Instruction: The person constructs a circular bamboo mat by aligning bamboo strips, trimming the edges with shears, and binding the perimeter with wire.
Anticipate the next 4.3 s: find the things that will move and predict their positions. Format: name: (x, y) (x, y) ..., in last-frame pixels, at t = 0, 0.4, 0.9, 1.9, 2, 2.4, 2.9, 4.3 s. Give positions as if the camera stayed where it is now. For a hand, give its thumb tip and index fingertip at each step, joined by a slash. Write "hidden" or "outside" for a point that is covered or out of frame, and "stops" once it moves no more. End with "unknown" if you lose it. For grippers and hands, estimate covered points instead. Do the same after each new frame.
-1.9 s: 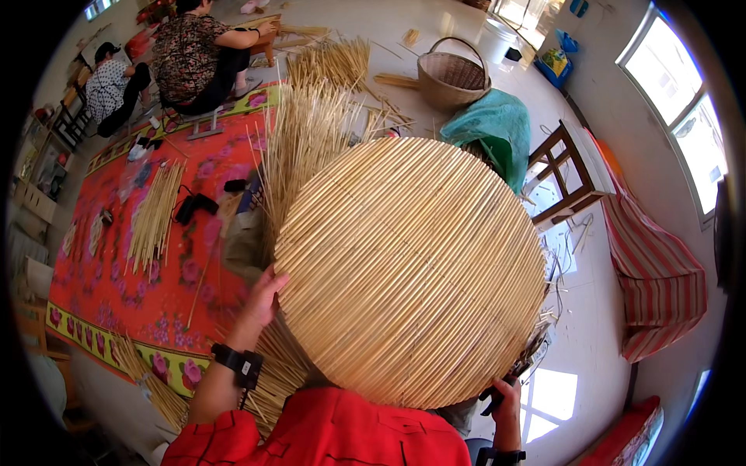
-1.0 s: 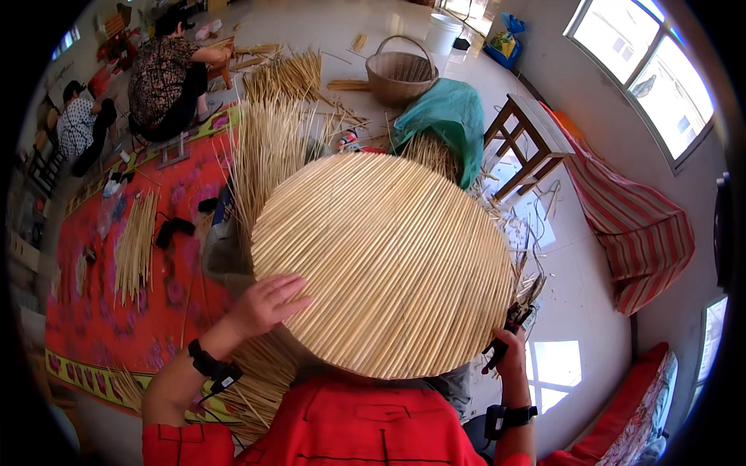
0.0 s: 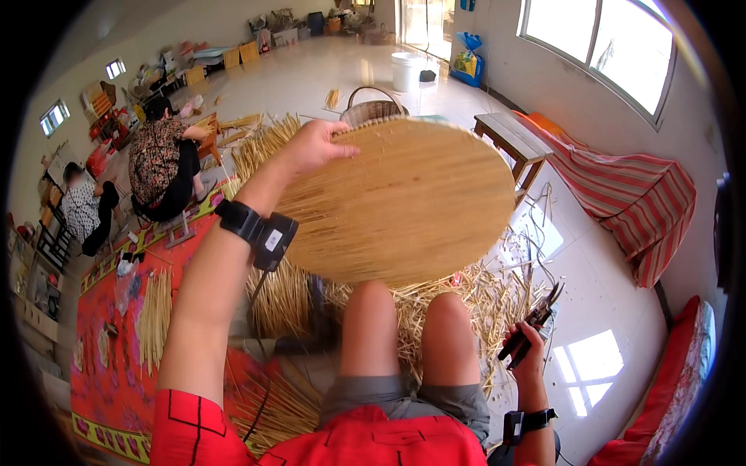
round bamboo mat: (390, 202) (350, 149) (294, 152) (341, 232) (341, 237) (336, 260) (345, 280) (360, 314)
black-handled pruning shears: (536, 319) (537, 325) (513, 303) (488, 297) (488, 298) (474, 306) (475, 314) (492, 371)
left hand: (359, 153)/(358, 143) (273, 110)/(275, 108) (171, 170)/(179, 164) (196, 265)/(204, 258) (196, 267)/(205, 261) (200, 282)/(213, 279) (216, 282)/(227, 282) (244, 300)/(252, 302)
right hand: (525, 325)/(520, 326) (525, 328)/(521, 330) (505, 304)/(499, 307) (475, 316)/(471, 317) (472, 319)/(469, 316) (456, 330)/(460, 317) (461, 338)/(460, 324) (483, 375)/(496, 378)

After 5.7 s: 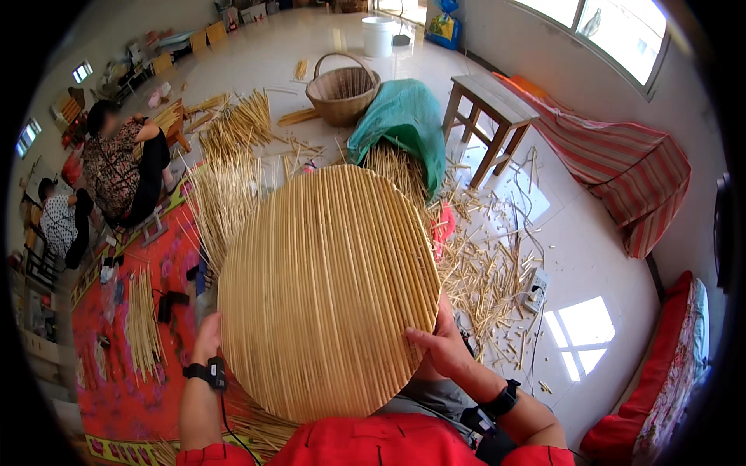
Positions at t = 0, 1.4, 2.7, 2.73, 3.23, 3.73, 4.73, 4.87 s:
round bamboo mat: (328, 291) (302, 243) (276, 252) (276, 252) (254, 257) (246, 270) (269, 246) (279, 242)
left hand: (219, 310)/(230, 308) (345, 56)/(355, 32) (341, 61)/(347, 53) (340, 62)/(349, 52) (292, 76)/(343, 51) (274, 37)/(307, 28) (173, 86)/(185, 81) (189, 84)/(199, 74)
right hand: (410, 328)/(417, 291) (472, 180)/(433, 126) (457, 195)/(410, 132) (457, 195)/(410, 132) (452, 229)/(403, 149) (425, 179)/(387, 66) (481, 191)/(446, 99) (483, 218)/(447, 167)

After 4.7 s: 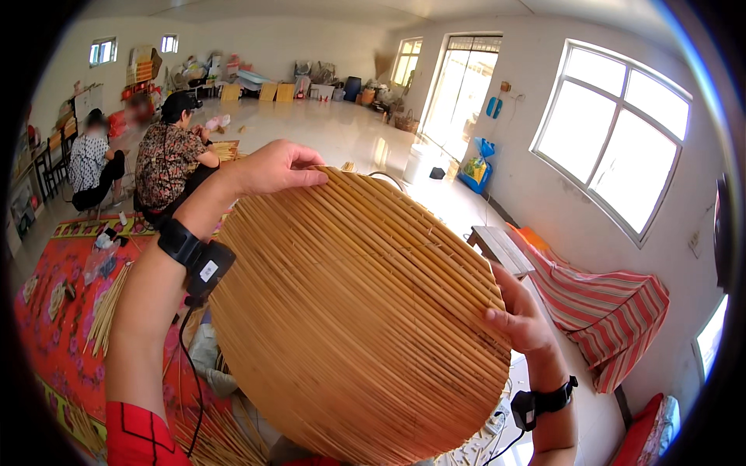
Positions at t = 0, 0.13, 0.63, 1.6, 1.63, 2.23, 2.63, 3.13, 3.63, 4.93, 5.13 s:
round bamboo mat: (359, 315) (356, 315) (403, 336) (385, 284) (385, 285) (350, 314) (348, 368) (358, 361) (354, 361) (358, 349) (357, 348)
left hand: (325, 181)/(326, 178) (330, 183)/(331, 175) (245, 310)/(241, 284) (288, 320)/(304, 320) (291, 322)/(305, 321) (252, 308)/(264, 303) (261, 340)/(272, 343) (269, 360)/(276, 354) (269, 367)/(278, 363) (309, 268)/(311, 278) (307, 271)/(308, 276)
right hand: (483, 314)/(477, 265) (479, 330)/(464, 301) (509, 339)/(502, 323) (418, 328)/(422, 316) (416, 329)/(420, 317) (471, 348)/(437, 343) (434, 424)/(427, 415) (424, 445)/(421, 438) (433, 457)/(431, 463) (355, 451)/(351, 424) (356, 450)/(352, 424)

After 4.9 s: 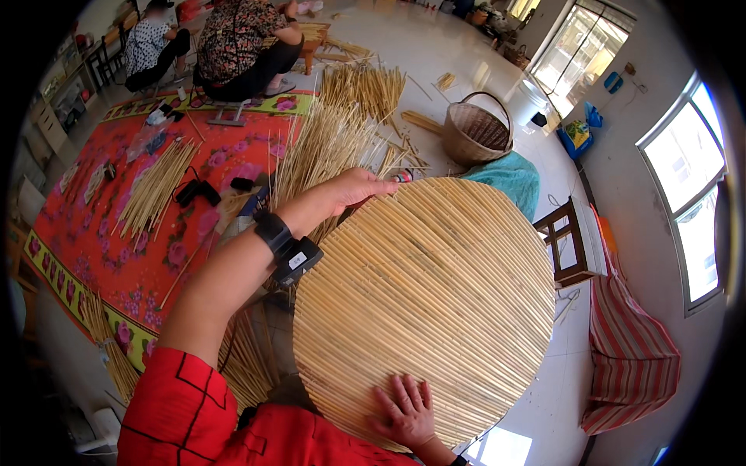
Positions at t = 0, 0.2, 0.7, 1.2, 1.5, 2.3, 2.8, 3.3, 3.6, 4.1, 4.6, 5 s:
round bamboo mat: (422, 310) (421, 308) (419, 306) (417, 307) (419, 307) (434, 300) (632, 312) (527, 286) (512, 303) (511, 307) (481, 296) (482, 294)
black-handled pruning shears: hidden hidden hidden hidden hidden hidden hidden hidden (427, 402) (409, 396) (417, 395) (415, 399)
left hand: (394, 184)/(391, 196) (389, 186)/(388, 193) (380, 181)/(382, 190) (382, 183)/(383, 192) (354, 188)/(363, 199) (345, 267)/(360, 250) (516, 336)/(551, 269) (500, 277)/(519, 250) (484, 288)/(497, 272) (480, 291)/(493, 280) (455, 270)/(463, 257) (458, 266)/(465, 253)
right hand: (368, 418)/(377, 389) (368, 418)/(377, 390) (370, 416)/(379, 390) (369, 416)/(379, 390) (370, 416)/(379, 388) (376, 419)/(390, 392) (444, 391)/(468, 363) (459, 397)/(471, 391) (422, 419)/(429, 418) (401, 405)/(411, 410) (413, 405)/(419, 408) (416, 413)/(414, 415)

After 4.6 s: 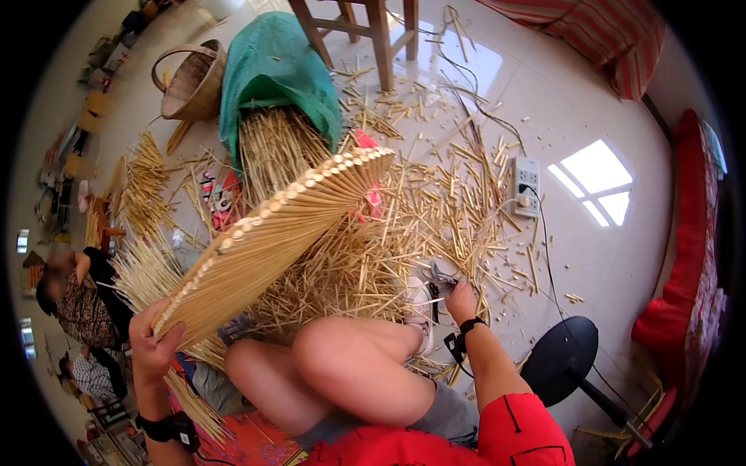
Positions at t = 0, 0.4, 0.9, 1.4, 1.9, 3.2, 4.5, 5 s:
round bamboo mat: (268, 242) (268, 237) (243, 263) (224, 301) (217, 318) (211, 321) stops
black-handled pruning shears: (442, 283) (446, 286) (455, 268) (508, 345) (353, 458) (313, 308) (312, 296) (328, 287)
left hand: (179, 326)/(174, 302) (175, 322)/(170, 298) (193, 326)/(190, 295) (196, 331)/(193, 301) (181, 317)/(185, 292) (180, 328)/(182, 303) stops
right hand: (449, 295)/(458, 290) (463, 295)/(464, 297) (480, 289)/(482, 284) (483, 383)/(493, 379) outside/(369, 452) (383, 335)/(316, 303) (376, 321)/(311, 288) (392, 309)/(347, 287)

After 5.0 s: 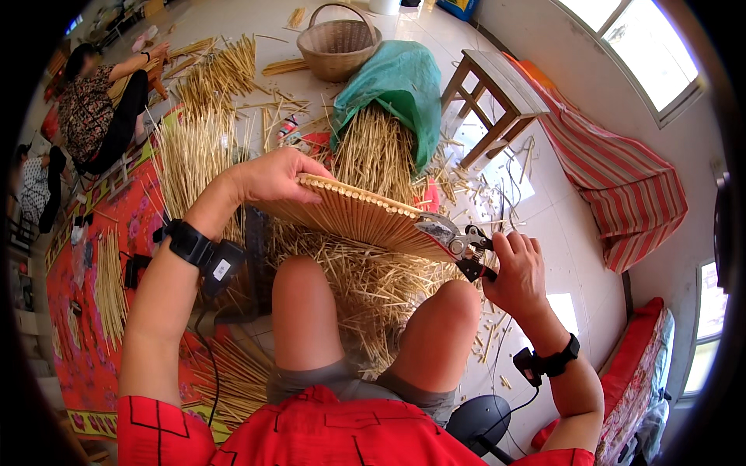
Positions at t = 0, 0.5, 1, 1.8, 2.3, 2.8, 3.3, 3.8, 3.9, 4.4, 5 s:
black-handled pruning shears: (464, 246) (486, 237) (436, 324) (461, 332) (511, 298) (477, 245) (469, 232) (467, 228) stops
right hand: (495, 271)/(497, 245) (497, 270)/(504, 250) (446, 374)/(431, 331) (436, 351)/(481, 315) (514, 333)/(503, 297) (494, 275)/(505, 220) (493, 258)/(493, 208) (496, 242)/(488, 198) (496, 242)/(486, 198) stops

